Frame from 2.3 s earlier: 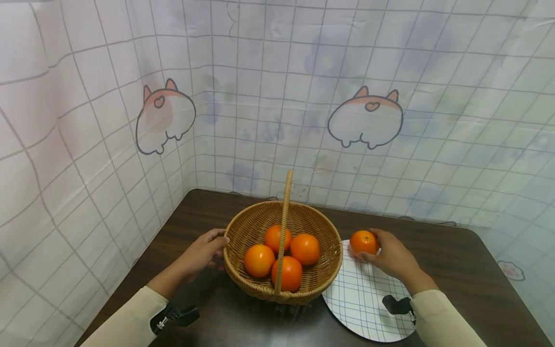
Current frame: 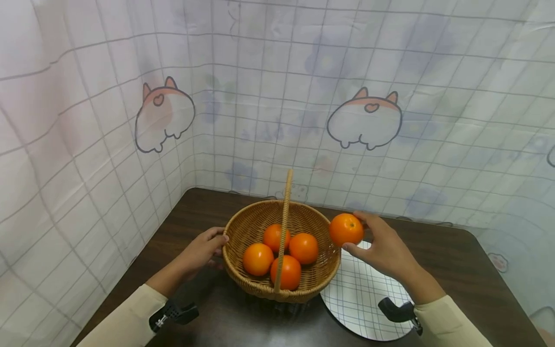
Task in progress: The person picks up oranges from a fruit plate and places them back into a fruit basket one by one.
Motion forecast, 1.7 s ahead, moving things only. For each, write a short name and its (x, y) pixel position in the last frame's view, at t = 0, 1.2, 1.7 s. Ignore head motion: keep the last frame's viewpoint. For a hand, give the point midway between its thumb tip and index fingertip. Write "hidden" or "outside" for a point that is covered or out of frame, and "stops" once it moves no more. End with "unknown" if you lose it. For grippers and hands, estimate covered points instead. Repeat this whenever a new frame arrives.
orange: (346, 230) (336, 236) (330, 242)
right hand: (344, 228) (336, 233) (332, 238)

